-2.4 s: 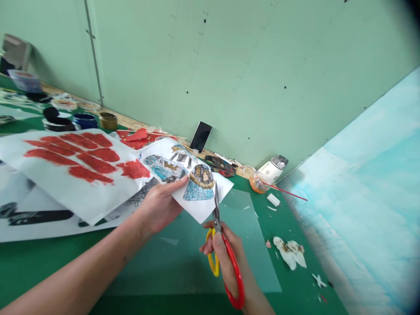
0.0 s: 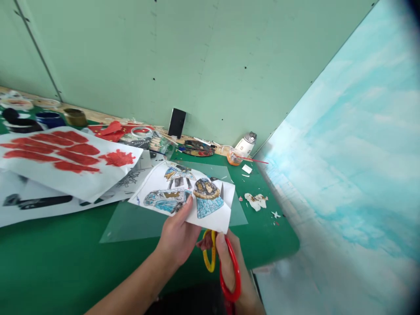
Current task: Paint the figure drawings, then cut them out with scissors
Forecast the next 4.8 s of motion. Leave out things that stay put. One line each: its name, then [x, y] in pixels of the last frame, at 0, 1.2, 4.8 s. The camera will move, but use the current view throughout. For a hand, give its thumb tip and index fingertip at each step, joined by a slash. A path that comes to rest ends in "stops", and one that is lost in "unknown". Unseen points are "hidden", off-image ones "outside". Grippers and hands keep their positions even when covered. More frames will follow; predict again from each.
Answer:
white sheet with painted figure drawings: [182, 189] [175, 203] [143, 229]
scissors with red and yellow handles: [219, 238] [224, 251] [205, 273]
left hand: [195, 192]/[202, 183] [202, 210]/[194, 189] [185, 232]/[175, 206]
right hand: [219, 231]/[207, 242] [208, 251]/[204, 241] [187, 275]/[186, 279]

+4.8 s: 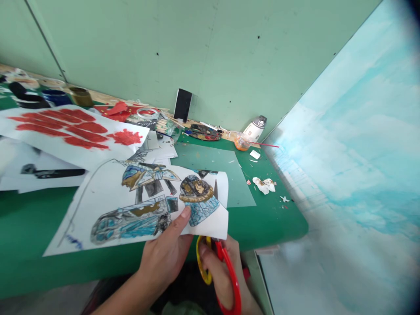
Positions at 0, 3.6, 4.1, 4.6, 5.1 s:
right hand: [198, 244]/[196, 248] [201, 254]/[207, 264] [201, 257]/[202, 258] [203, 259]/[205, 260] [204, 261]/[201, 253]

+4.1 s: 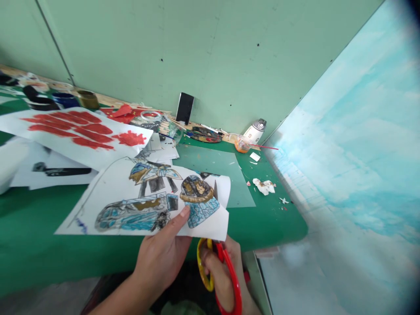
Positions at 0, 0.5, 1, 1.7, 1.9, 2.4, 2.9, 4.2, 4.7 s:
white sheet with painted figure drawings: [155, 196] [155, 195] [156, 194] [158, 194] [157, 194] [158, 191] [159, 189] [161, 184] [163, 184]
scissors with red and yellow handles: [215, 244] [215, 244] [216, 246] [218, 249] [219, 249] stops
right hand: [201, 253]/[202, 253] [203, 254]/[205, 256] [204, 257]/[201, 249] [206, 260]/[197, 246] [207, 261]/[199, 250] [207, 262]/[204, 263] [210, 263]/[208, 267] [212, 265]/[205, 256] [213, 264]/[209, 264]

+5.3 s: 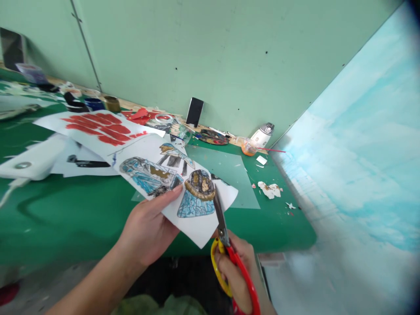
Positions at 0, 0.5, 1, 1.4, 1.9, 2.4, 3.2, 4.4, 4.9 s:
white sheet with painted figure drawings: [175, 175] [178, 174] [179, 172] [181, 172] [181, 170] stops
left hand: [185, 186]/[190, 176] [184, 183]/[189, 173] [186, 179]/[193, 175] stops
right hand: [216, 258]/[207, 246] [218, 261]/[205, 243] [219, 258]/[206, 241] [221, 258]/[207, 242] [217, 258]/[204, 238] [221, 253]/[207, 240] [223, 253]/[209, 240] [226, 253]/[213, 240] [217, 253]/[210, 241]

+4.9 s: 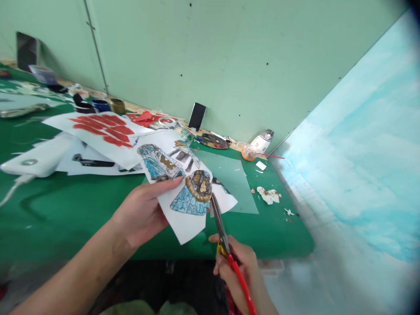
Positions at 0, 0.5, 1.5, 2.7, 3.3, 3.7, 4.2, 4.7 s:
white sheet with painted figure drawings: [182, 171] [183, 179] [181, 181] [182, 181] [180, 181] [180, 182] [178, 184] [175, 195]
left hand: [186, 180]/[194, 174] [190, 187]/[198, 181] [193, 192]/[190, 177] [194, 194]/[194, 183] [193, 196]/[193, 184] [193, 198]/[193, 189] [194, 200]/[198, 191] [183, 218]/[187, 217]
right hand: [215, 256]/[208, 244] [214, 259]/[206, 246] [215, 259]/[207, 245] [216, 259]/[213, 261] [216, 260]/[214, 260] [215, 256]/[213, 260] [215, 262]/[208, 262] [212, 271]/[205, 260]

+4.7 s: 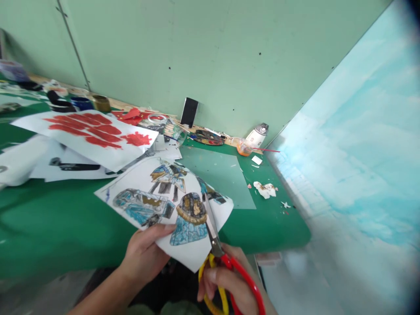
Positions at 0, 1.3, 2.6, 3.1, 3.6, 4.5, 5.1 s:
white sheet with painted figure drawings: [167, 198] [180, 224] stops
scissors with red and yellow handles: [217, 252] [215, 291] stops
left hand: [177, 222]/[181, 219] [183, 255]/[190, 243] [184, 259]/[188, 246] [182, 260]/[188, 246] [182, 263]/[187, 252] [182, 263]/[187, 250] [181, 260]/[184, 238]
right hand: [210, 274]/[203, 263] [206, 310]/[204, 309] [206, 310]/[201, 308] [206, 312]/[198, 305] outside/[196, 307] outside/[201, 312] [207, 314]/[198, 304]

